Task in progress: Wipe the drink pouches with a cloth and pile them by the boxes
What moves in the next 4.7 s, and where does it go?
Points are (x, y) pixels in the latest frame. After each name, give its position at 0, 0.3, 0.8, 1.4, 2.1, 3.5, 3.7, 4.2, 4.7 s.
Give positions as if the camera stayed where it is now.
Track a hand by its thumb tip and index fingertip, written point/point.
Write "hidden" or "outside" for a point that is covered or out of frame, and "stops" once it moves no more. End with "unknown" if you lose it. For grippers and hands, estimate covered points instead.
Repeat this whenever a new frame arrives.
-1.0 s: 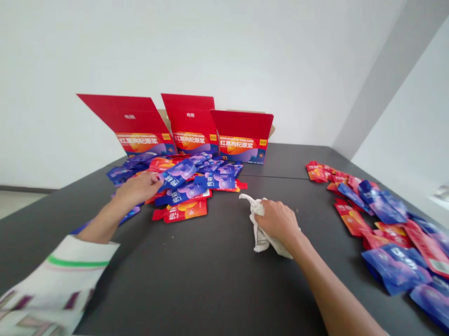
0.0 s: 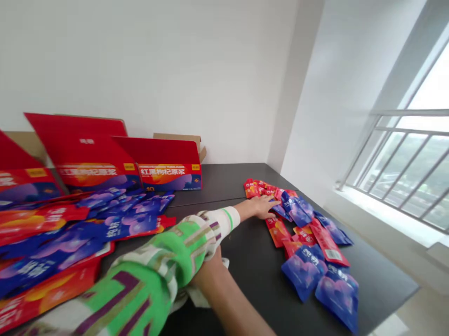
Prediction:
white cloth: (189, 290) (193, 293) (199, 269) (188, 275) (175, 289) (175, 292) (166, 299) (168, 296) (174, 295)
blue drink pouch: (282, 212) (279, 209) (187, 230) (141, 302) (139, 298) (141, 293) (136, 298) (138, 294) (143, 293)
left hand: (277, 213)/(279, 206) (271, 210)/(272, 204) (160, 229)/(177, 221) (127, 333)/(144, 275) (129, 334)/(142, 284) (132, 328)/(143, 283) stops

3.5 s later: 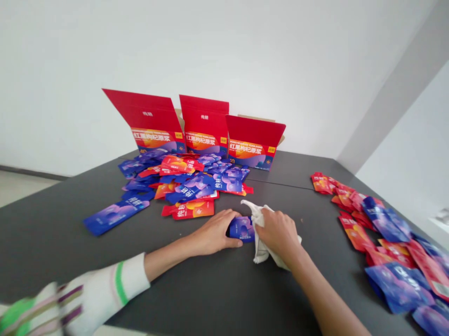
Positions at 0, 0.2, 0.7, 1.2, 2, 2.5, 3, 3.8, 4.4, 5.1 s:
white cloth: (264, 239) (257, 240) (259, 239) (263, 240) (271, 240) (268, 238) (270, 240) (282, 237) (291, 235) (289, 233)
blue drink pouch: (243, 229) (239, 230) (241, 228) (243, 229) (204, 176) (189, 174) stops
red drink pouch: (321, 183) (321, 183) (321, 183) (321, 183) (321, 183) (321, 183) (321, 183) (321, 183) (316, 183) (247, 209)
left hand: (243, 247)/(245, 223) (242, 246)/(244, 222) (243, 246)/(244, 222) (243, 245)/(244, 223) (198, 175)/(198, 173) (189, 178)/(184, 166) (204, 207)/(209, 186) (327, 200)/(333, 183) (317, 197)/(317, 190) (260, 209)/(258, 193)

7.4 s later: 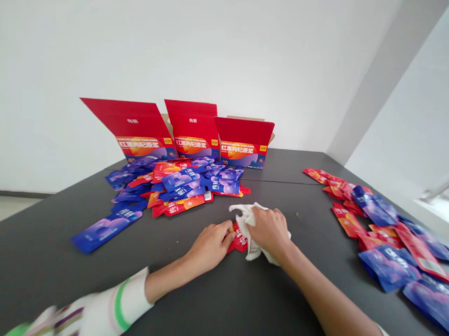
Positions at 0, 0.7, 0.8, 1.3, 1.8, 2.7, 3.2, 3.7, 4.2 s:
white cloth: (253, 234) (263, 225) (256, 229) (254, 225) (246, 244) (244, 240) (255, 228) (251, 240) (258, 230)
red drink pouch: (239, 240) (244, 229) (239, 232) (241, 232) (240, 226) (236, 245) (243, 238) (238, 246) (244, 239)
left hand: (233, 232)/(231, 239) (234, 230)/(231, 237) (233, 231)/(232, 236) (233, 230)/(232, 235) (232, 232)/(232, 235) (240, 243)/(235, 241) stops

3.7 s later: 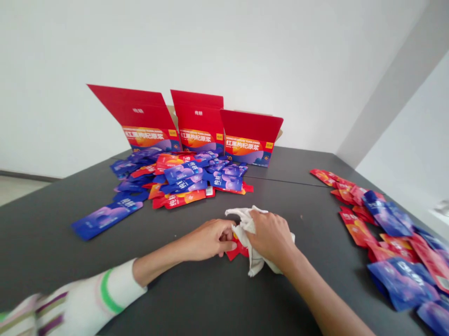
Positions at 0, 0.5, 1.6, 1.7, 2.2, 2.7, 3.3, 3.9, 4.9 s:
white cloth: (251, 241) (259, 231) (263, 229) (257, 237) (258, 234) (276, 213) (244, 244) (244, 253) (246, 246)
red drink pouch: (237, 246) (243, 240) (245, 240) (241, 244) (244, 240) (244, 229) (239, 262) (260, 220) (256, 221)
left hand: (238, 245)/(235, 245) (236, 243)/(231, 245) (238, 243)/(231, 246) (238, 243)/(231, 245) (238, 239)/(233, 243) (222, 236)/(232, 238) (229, 258)/(232, 265) (231, 258)/(232, 264) (229, 263)/(229, 268)
right hand: (253, 225)/(255, 220) (254, 223)/(258, 218) (256, 223)/(259, 218) (253, 226)/(256, 220) (258, 221)/(260, 217) (272, 201)/(275, 203) (249, 237)/(249, 230) (252, 240)/(250, 232) (252, 239)/(249, 235)

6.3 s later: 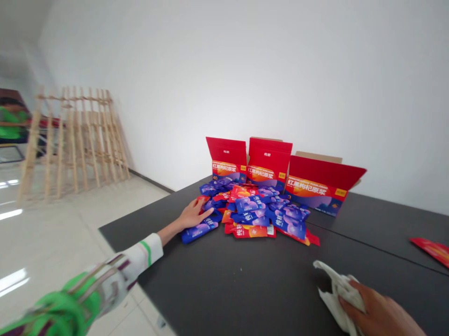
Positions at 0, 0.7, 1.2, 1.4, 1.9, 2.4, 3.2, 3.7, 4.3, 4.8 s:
white cloth: hidden (353, 321) (355, 323) (354, 324) (355, 325) outside outside (374, 315) (348, 310) (343, 302)
red drink pouch: outside outside outside outside outside outside outside (352, 235) (309, 289) (312, 290)
blue drink pouch: (200, 230) (213, 220) (218, 208) (214, 209) (210, 210) stops
left hand: (212, 210)/(205, 198) (214, 230)/(216, 209) (222, 215)/(222, 198) (220, 214)/(221, 199) (408, 298)/(423, 269) outside outside/(443, 282) (357, 237)/(345, 233) (311, 269)/(312, 275) (313, 268)/(310, 278)

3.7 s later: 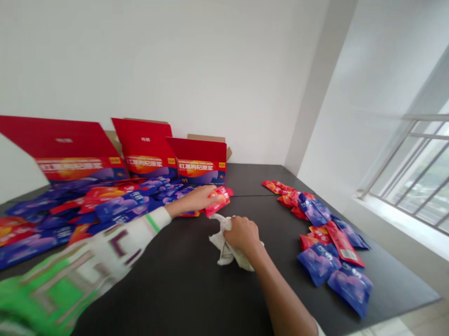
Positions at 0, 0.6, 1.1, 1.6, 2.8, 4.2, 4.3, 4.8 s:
white cloth: (229, 245) (211, 255) (210, 251) (197, 262) (223, 248) stops
red drink pouch: (218, 200) (181, 261) (179, 260) (162, 275) outside stops
red drink pouch: (344, 244) (344, 244) (344, 244) (344, 244) (344, 244) (325, 231) (323, 230) (142, 322)
left hand: (220, 200)/(217, 200) (189, 242)/(193, 246) (190, 240)/(190, 249) (186, 247)/(189, 250) (169, 212)/(173, 196) (111, 248)/(128, 225) (112, 248)/(128, 226) (149, 271)/(153, 272)
right hand: (229, 230)/(233, 226) (202, 244)/(207, 238) (206, 240)/(211, 235) (199, 240)/(204, 238) unknown

